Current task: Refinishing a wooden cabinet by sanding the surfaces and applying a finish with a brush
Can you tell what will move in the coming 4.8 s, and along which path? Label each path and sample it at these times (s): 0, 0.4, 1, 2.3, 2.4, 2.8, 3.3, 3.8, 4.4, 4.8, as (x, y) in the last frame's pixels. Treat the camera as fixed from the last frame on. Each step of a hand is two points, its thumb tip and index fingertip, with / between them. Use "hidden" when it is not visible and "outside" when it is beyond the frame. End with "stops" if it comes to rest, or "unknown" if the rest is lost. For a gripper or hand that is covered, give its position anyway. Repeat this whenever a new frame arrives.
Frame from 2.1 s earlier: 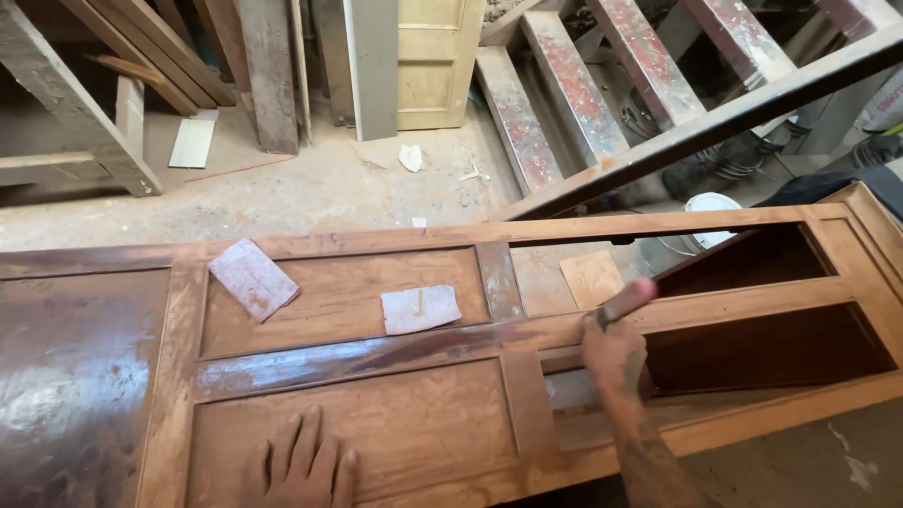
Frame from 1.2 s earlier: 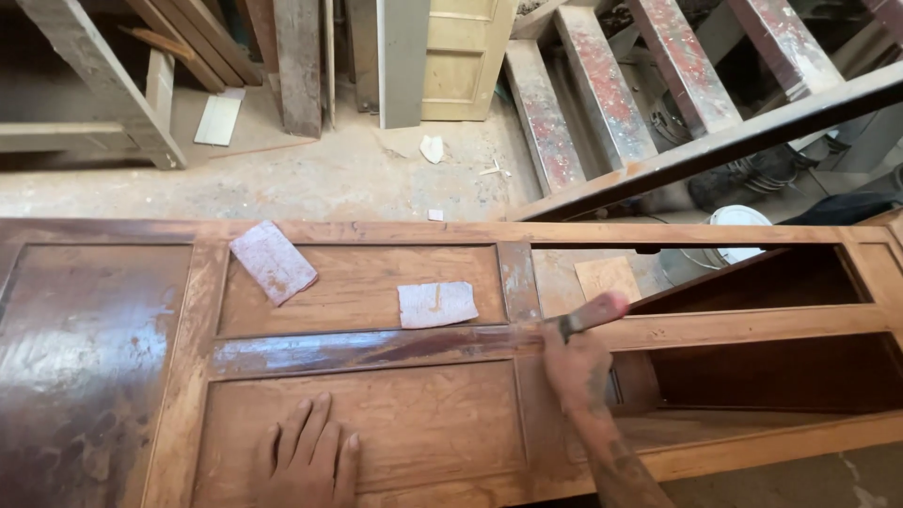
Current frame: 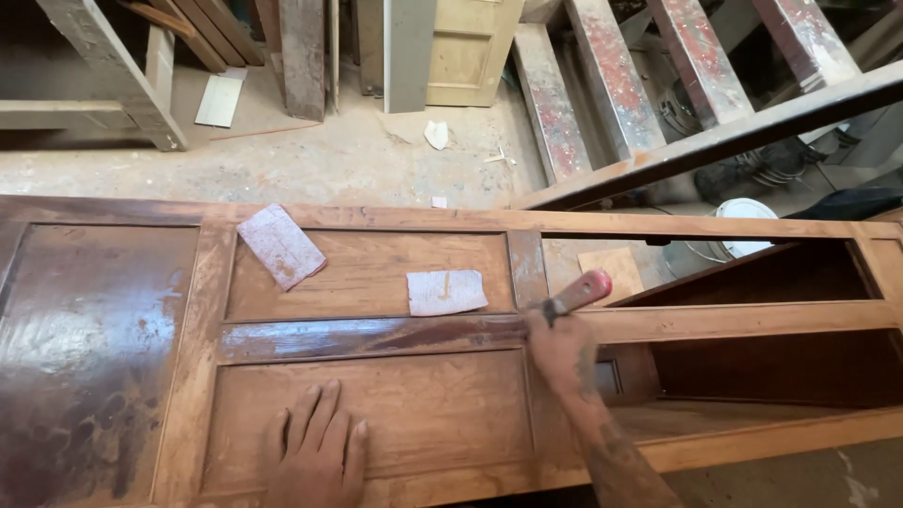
red-handled metal scraper: (567, 299) (609, 310) (640, 316) (493, 330) (545, 317) (489, 317) (282, 388) stops
pale purple sandpaper with torn edge: (446, 292) (446, 292) (446, 292) (446, 292) (446, 292) (446, 292) (446, 292) (443, 307) (731, 394) (706, 368)
left hand: (360, 427)/(348, 408) (363, 425)/(352, 405) (360, 419)/(349, 405) (362, 412)/(350, 389) (361, 414)/(350, 388) (368, 411)/(358, 399) (289, 448)/(244, 430) (351, 427)/(342, 406) (552, 392)/(544, 380) (724, 375)/(713, 367)
right hand: (537, 314)/(549, 342) (559, 316)/(562, 342) (591, 322)/(603, 356) (497, 333)/(479, 330) (533, 315)/(539, 317) (485, 312)/(484, 341) (355, 402)/(346, 395) (457, 296)/(463, 318) (728, 386)/(728, 377) (732, 421)/(703, 401)

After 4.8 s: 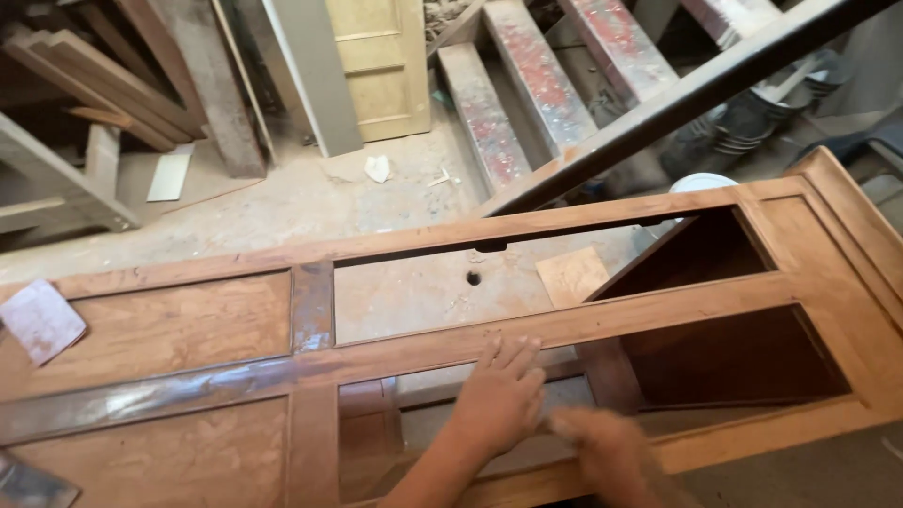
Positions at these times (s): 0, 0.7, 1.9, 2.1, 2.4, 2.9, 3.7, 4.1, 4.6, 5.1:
pale purple sandpaper with torn edge: (514, 384) (485, 342) (396, 351) (200, 427) (111, 467) stops
pale purple sandpaper with dark brown side: (41, 320) (41, 320) (41, 320) (41, 320) (37, 323) (119, 430) (581, 419) (586, 406) (621, 442) (627, 500)
left hand: (541, 390)/(534, 381) (291, 452)/(274, 437) (245, 482)/(235, 466) unknown
right hand: (586, 440)/(551, 420) (473, 353)/(488, 342) (395, 342)/(400, 327) (212, 382)/(217, 359) (31, 350)/(79, 322) (140, 445)/(146, 414) (565, 422)/(536, 395) (590, 404)/(550, 392) (607, 453)/(587, 443) (619, 507)/(601, 504)

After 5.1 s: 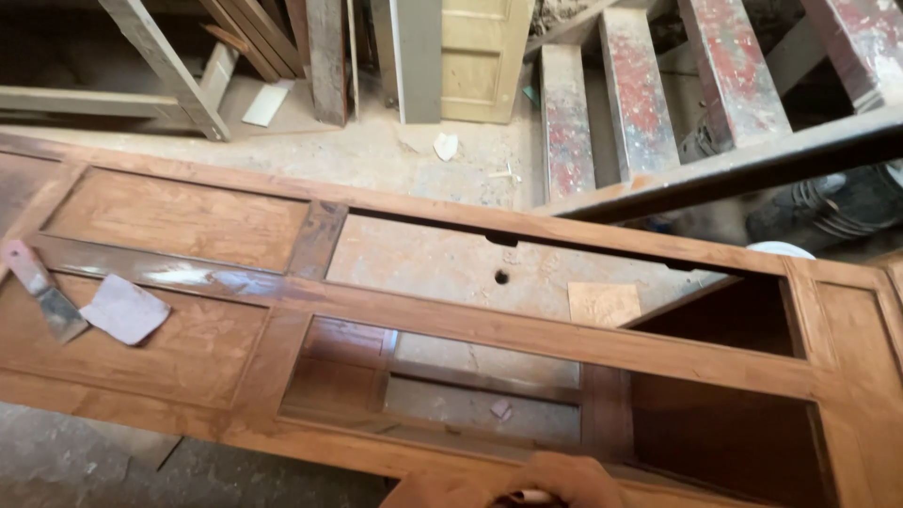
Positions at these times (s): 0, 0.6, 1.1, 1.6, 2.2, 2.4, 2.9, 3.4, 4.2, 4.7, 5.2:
pale purple sandpaper with dark brown side: (529, 497) (616, 345) (564, 347) (557, 343) (534, 340) (347, 308) (376, 314) (335, 305) (497, 331) (642, 360) (607, 366)
left hand: outside/(508, 497) (360, 395)/(352, 397) (377, 398)/(350, 426) (382, 398)/(357, 425) (385, 399)/(361, 424) (387, 407)/(368, 425) (398, 412)/(379, 423) (393, 415)/(378, 426) unknown
right hand: (519, 501)/(507, 493) (624, 346)/(617, 345) (597, 353)/(566, 341) (592, 350)/(565, 340) (577, 355)/(541, 335) (399, 313)/(380, 316) (429, 331)/(399, 312) (389, 317)/(367, 306) (522, 345)/(519, 350) (658, 374)/(650, 381) (622, 369)/(606, 376)

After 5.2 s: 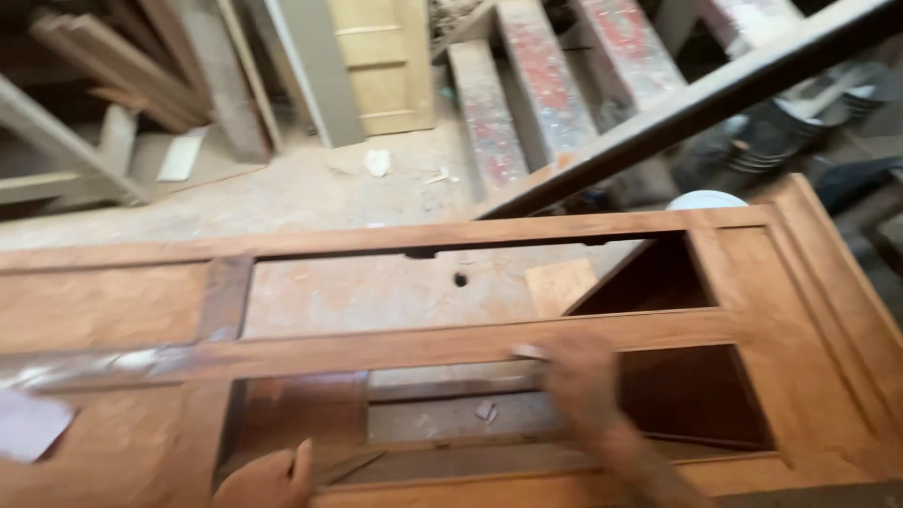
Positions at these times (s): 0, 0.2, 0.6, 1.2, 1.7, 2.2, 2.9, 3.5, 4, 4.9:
pale purple sandpaper with dark brown side: (528, 353) (424, 345) (517, 321) (295, 351) (242, 354) (231, 357) (394, 334) (318, 338) (266, 346) (254, 353)
left hand: (308, 449)/(289, 483) (364, 419)/(363, 408) (280, 374)/(275, 349) (247, 444)/(228, 426) (231, 445)/(216, 423) (230, 448)/(218, 426) (228, 445)/(216, 428) (229, 445)/(227, 435) stops
right hand: (552, 349)/(539, 360) (435, 343)/(417, 330) (536, 352)/(505, 326) (328, 360)/(293, 344) (265, 365)/(245, 350) (256, 371)/(231, 358) (388, 355)/(371, 338) (325, 352)/(302, 339) (274, 362)/(251, 355) (260, 365)/(241, 352)

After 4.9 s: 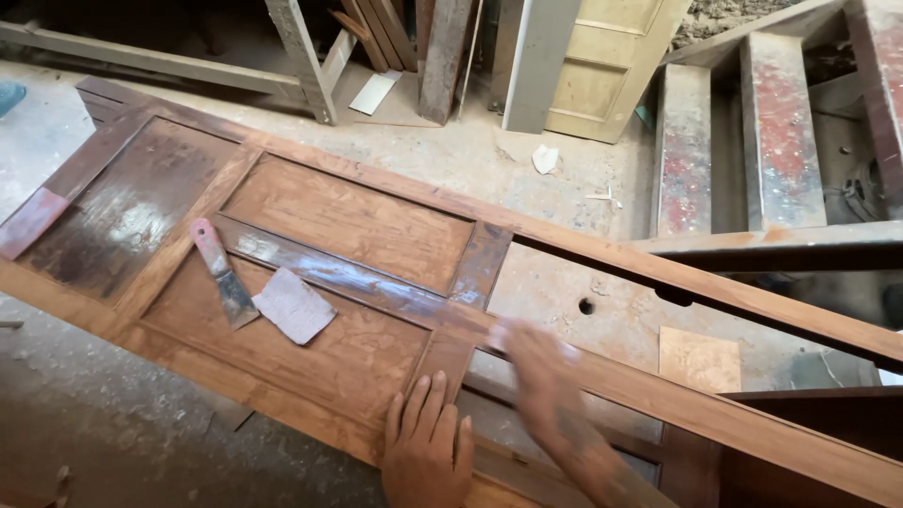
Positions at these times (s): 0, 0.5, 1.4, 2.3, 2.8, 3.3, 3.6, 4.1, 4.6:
pale purple sandpaper with dark brown side: (511, 337) (490, 324) (841, 437) (655, 396) outside (763, 421) (717, 404) (712, 407) (576, 354)
left hand: (467, 418)/(458, 405) (466, 417)/(458, 402) (462, 413)/(453, 399) (455, 406)/(449, 395) (445, 402)/(438, 400) (455, 405)/(449, 393) stops
right hand: (517, 353)/(495, 330) (500, 347)/(480, 325) (827, 458)/(803, 424) (666, 426)/(650, 389) outside (806, 440)/(778, 423) (749, 412)/(731, 407) (720, 410)/(726, 414) (573, 357)/(598, 371)

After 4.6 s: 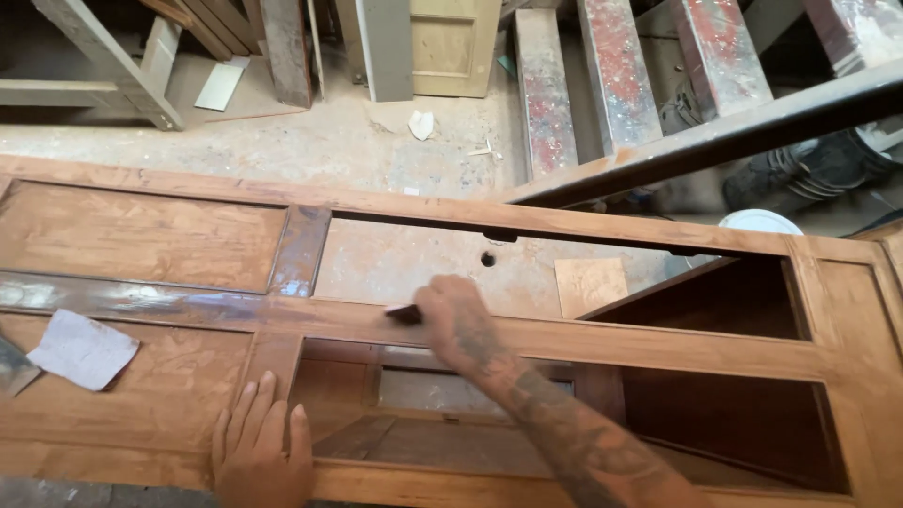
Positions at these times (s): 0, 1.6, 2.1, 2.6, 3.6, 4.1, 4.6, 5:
pale purple sandpaper with dark brown side: (404, 313) hidden hidden (527, 416) (368, 345) (407, 335) (368, 328) (358, 326)
left hand: (290, 403)/(286, 394) (437, 350)/(433, 326) (254, 347)/(246, 343) (156, 378)/(149, 346) (85, 410)/(89, 405) (82, 393)/(89, 394) (71, 386)/(77, 391) (74, 392)/(77, 395)

